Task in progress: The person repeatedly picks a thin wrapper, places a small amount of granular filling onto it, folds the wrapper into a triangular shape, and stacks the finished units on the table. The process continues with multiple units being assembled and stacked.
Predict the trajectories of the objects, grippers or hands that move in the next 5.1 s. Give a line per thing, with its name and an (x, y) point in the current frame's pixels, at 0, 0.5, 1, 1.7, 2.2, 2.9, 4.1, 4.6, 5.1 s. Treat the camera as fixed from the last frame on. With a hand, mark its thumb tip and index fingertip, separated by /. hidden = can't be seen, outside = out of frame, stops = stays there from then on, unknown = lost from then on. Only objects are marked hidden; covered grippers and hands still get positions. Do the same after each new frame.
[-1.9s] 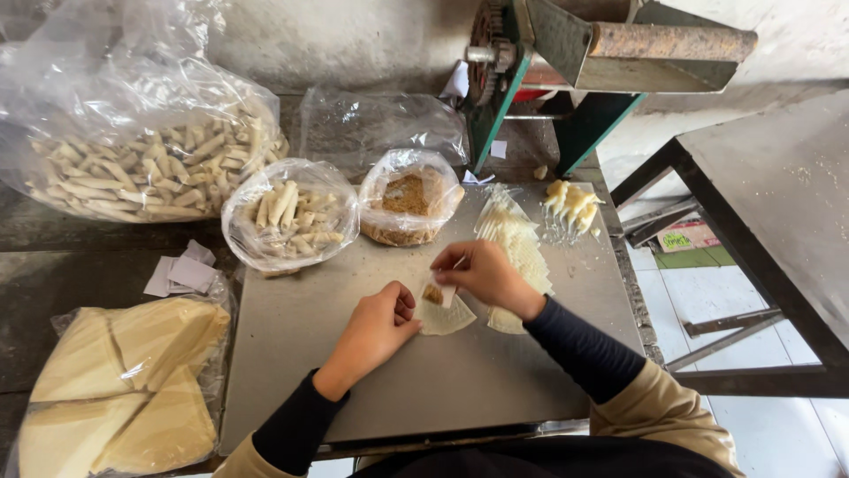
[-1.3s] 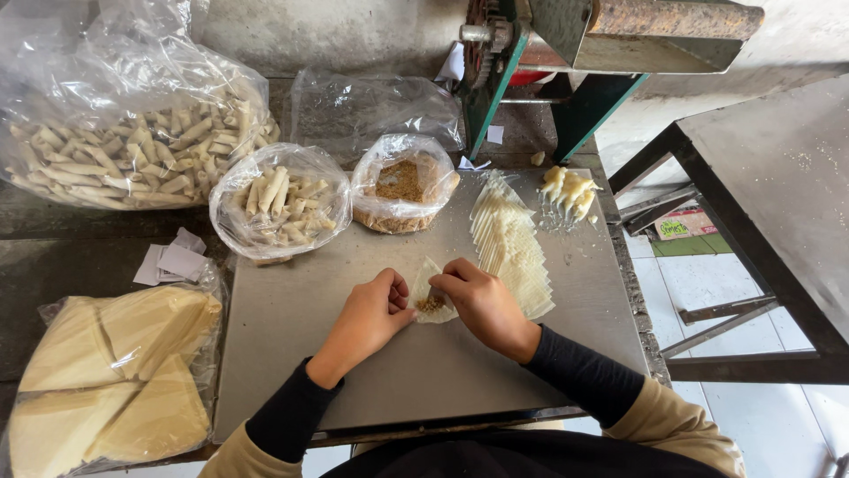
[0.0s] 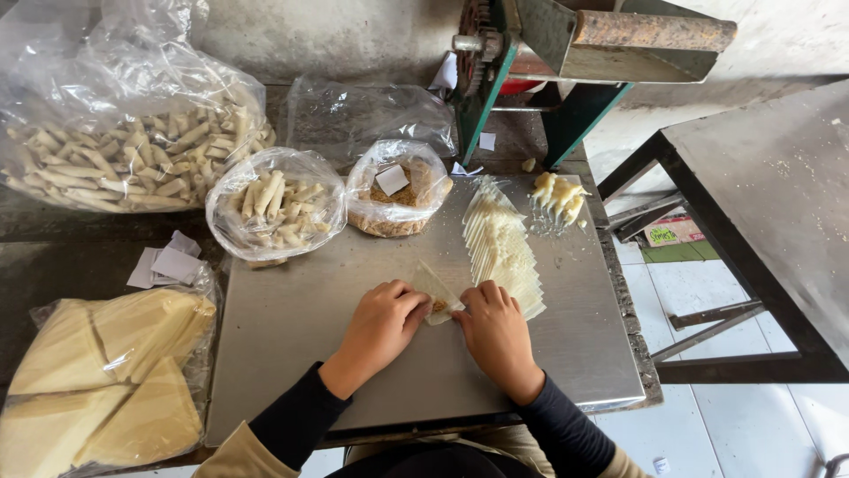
thin triangular wrapper: (436, 296) (435, 296) (430, 293) (429, 290) (423, 286) (423, 283) (424, 287) (423, 265) (308, 176)
left hand: (426, 309)/(425, 303) (429, 327)/(424, 306) (428, 328)/(427, 310) (423, 306)/(419, 305) (424, 299)/(414, 297) (425, 295)/(416, 292) (419, 289)/(411, 288) (416, 249)/(405, 245) (310, 176)/(286, 189)
right hand: (456, 314)/(463, 301) (457, 306)/(465, 303) (440, 317)/(441, 295) (434, 317)/(433, 301) (430, 297)/(437, 291) (431, 294)/(437, 289) (431, 288)/(439, 281) (424, 231)/(436, 223) (515, 279)/(518, 266)

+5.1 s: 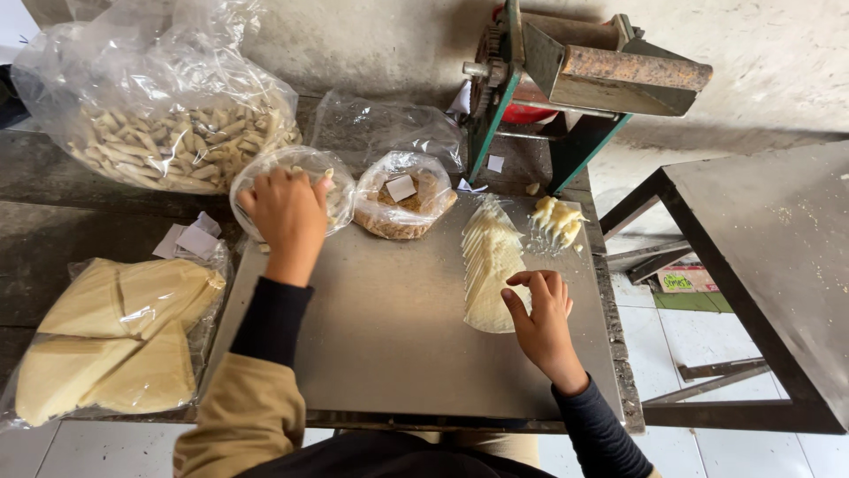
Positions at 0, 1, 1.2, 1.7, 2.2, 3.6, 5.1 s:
small white paper scoop: (401, 187) (401, 187) (401, 187) (401, 187) (401, 187) (410, 185) (434, 292)
small clear bag of rolled snacks: (297, 191) (281, 176) stops
thin triangular wrapper: hidden hidden hidden (501, 284) (458, 253) (429, 307) (424, 316)
left hand: (326, 176)/(303, 186) (271, 192)/(270, 194) (351, 247)/(358, 234) (473, 320)/(474, 314) (432, 272)/(437, 283) (390, 199)/(392, 197) (399, 331)/(392, 311)
right hand: (507, 292)/(511, 281) (478, 339)/(482, 319) (481, 325)/(482, 319) (516, 268)/(511, 261) (472, 254)/(462, 252) (414, 168)/(416, 163) (435, 281)/(430, 277)

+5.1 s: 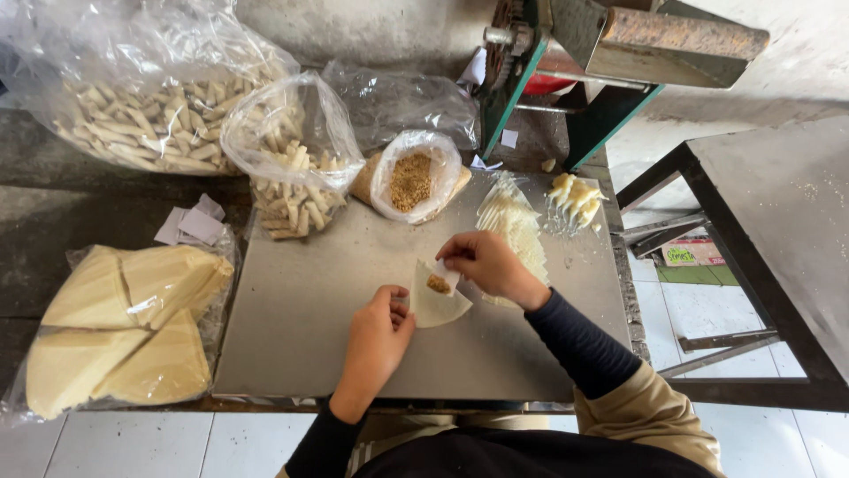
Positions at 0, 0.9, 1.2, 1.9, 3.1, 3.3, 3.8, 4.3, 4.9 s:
small white paper scoop: (446, 275) (451, 292) (426, 172) (407, 169) stops
thin triangular wrapper: (436, 299) (432, 297) (434, 295) (433, 294) (426, 281) (426, 281) (426, 275) (425, 273) (419, 254)
left hand: (411, 315)/(404, 294) (409, 308)/(399, 291) (407, 294)/(405, 285) (426, 325)/(425, 307) (424, 293)/(415, 293) (424, 293)/(416, 290) (426, 288)/(417, 285) (422, 281)/(415, 280) (409, 233)/(399, 225)
right hand: (447, 264)/(442, 259) (462, 291)/(451, 279) (448, 171)/(449, 159) (456, 300)/(463, 298) (431, 292)/(440, 287) (432, 288)/(440, 284) (435, 281)/(442, 276) (434, 287)/(439, 275) (420, 235)/(432, 230)

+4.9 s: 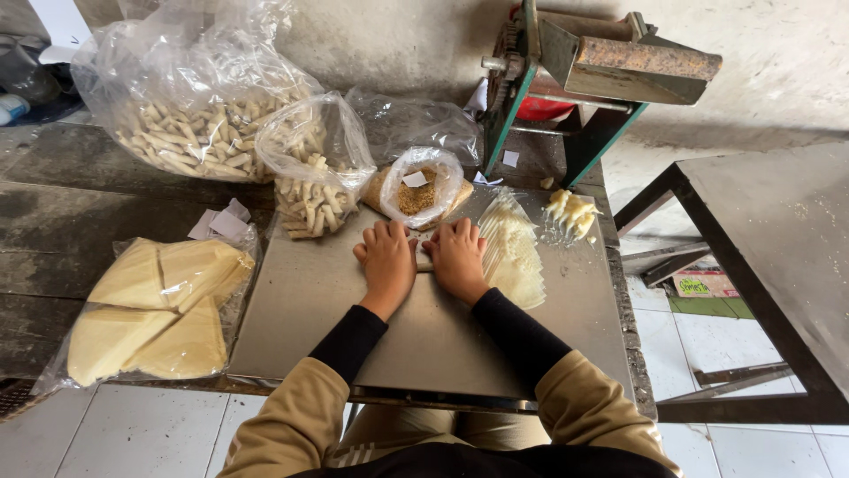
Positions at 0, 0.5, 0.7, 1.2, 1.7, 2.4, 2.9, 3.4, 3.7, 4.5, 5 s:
small white paper scoop: (414, 179) (414, 179) (414, 179) (414, 179) (414, 179) (414, 179) (416, 184) (424, 175) (416, 185) (442, 279) (424, 292)
thin triangular wrapper: (424, 263) (366, 153) hidden hidden hidden hidden hidden hidden hidden hidden hidden
thin triangular wrapper: hidden hidden hidden hidden hidden (478, 249) (439, 303) (440, 303) (437, 303) (436, 306) (431, 311)
left hand: (415, 242)/(406, 234) (336, 170)/(339, 164) (325, 122)/(295, 118) (468, 299)/(474, 294) (470, 301)/(473, 294) (455, 262)/(459, 271) (437, 284)/(428, 273) (425, 302)/(422, 284) (418, 300)/(409, 282) (415, 305)/(409, 289) (410, 311)/(400, 291)
right hand: (426, 245)/(437, 241) (521, 262)/(521, 260) (529, 274)/(528, 271) (484, 314)/(487, 299) (483, 313)/(488, 295) (487, 238)/(486, 237) (424, 183)/(430, 180) (428, 165)/(427, 160) (418, 178)/(415, 171) (443, 274)/(441, 273) (434, 286)/(427, 282)

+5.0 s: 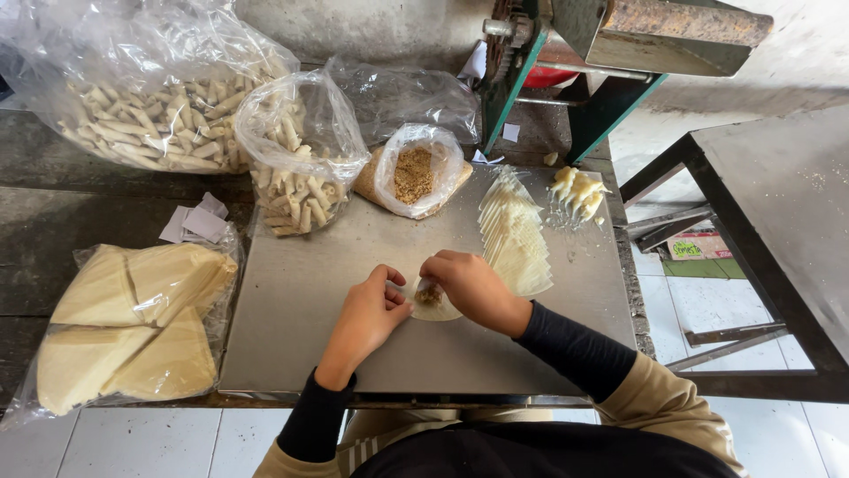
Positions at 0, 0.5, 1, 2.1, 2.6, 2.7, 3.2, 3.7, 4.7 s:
small white paper scoop: (424, 285) (460, 291) (414, 161) stops
thin triangular wrapper: (432, 304) (435, 294) (439, 293) (443, 292) (438, 281) stops
left hand: (411, 305)/(399, 284) (412, 302)/(402, 283) (420, 296)/(416, 279) (432, 300)/(426, 283) (431, 300)/(425, 285) (431, 299)/(425, 284) (421, 301)/(422, 299) (427, 289)/(421, 283) (425, 279)/(420, 279)
right hand: (435, 279)/(427, 274) (475, 288)/(461, 281) (446, 204)/(451, 194) (469, 304)/(475, 301) (444, 313)/(442, 297) (444, 313)/(441, 297) (438, 319)/(438, 302) (441, 292)/(443, 288) (438, 276)/(446, 271)

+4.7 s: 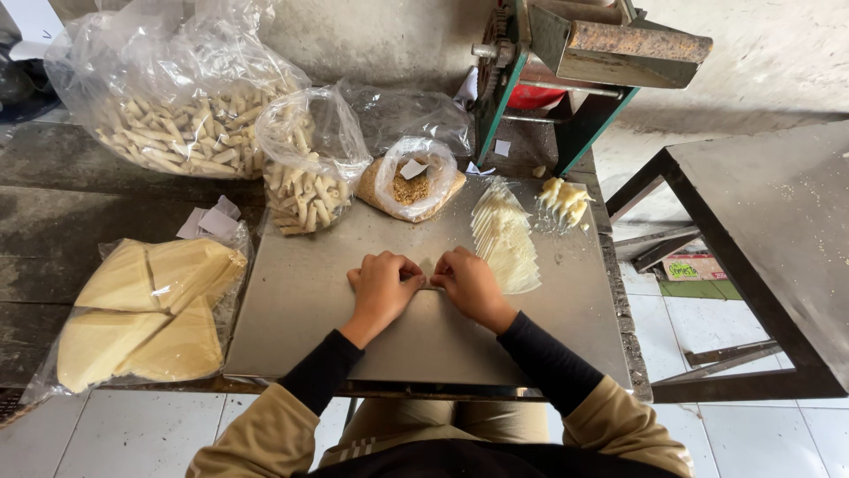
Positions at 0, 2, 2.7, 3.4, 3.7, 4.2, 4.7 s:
small white paper scoop: (413, 169) (413, 169) (413, 169) (413, 169) (410, 173) (414, 180) (411, 152)
thin triangular wrapper: hidden hidden (505, 252) (443, 287) stops
left hand: (422, 281)/(417, 281) (420, 226)/(430, 223) (480, 276)/(482, 259) (421, 281)/(419, 273) (421, 284)/(420, 276) (429, 290)/(424, 277) (429, 290)/(422, 278)
right hand: (434, 279)/(441, 275) (494, 297)/(491, 285) (515, 242)/(514, 239) (433, 174)/(439, 175) (409, 178)/(420, 164) (415, 178)/(417, 166) (416, 151)/(409, 147)

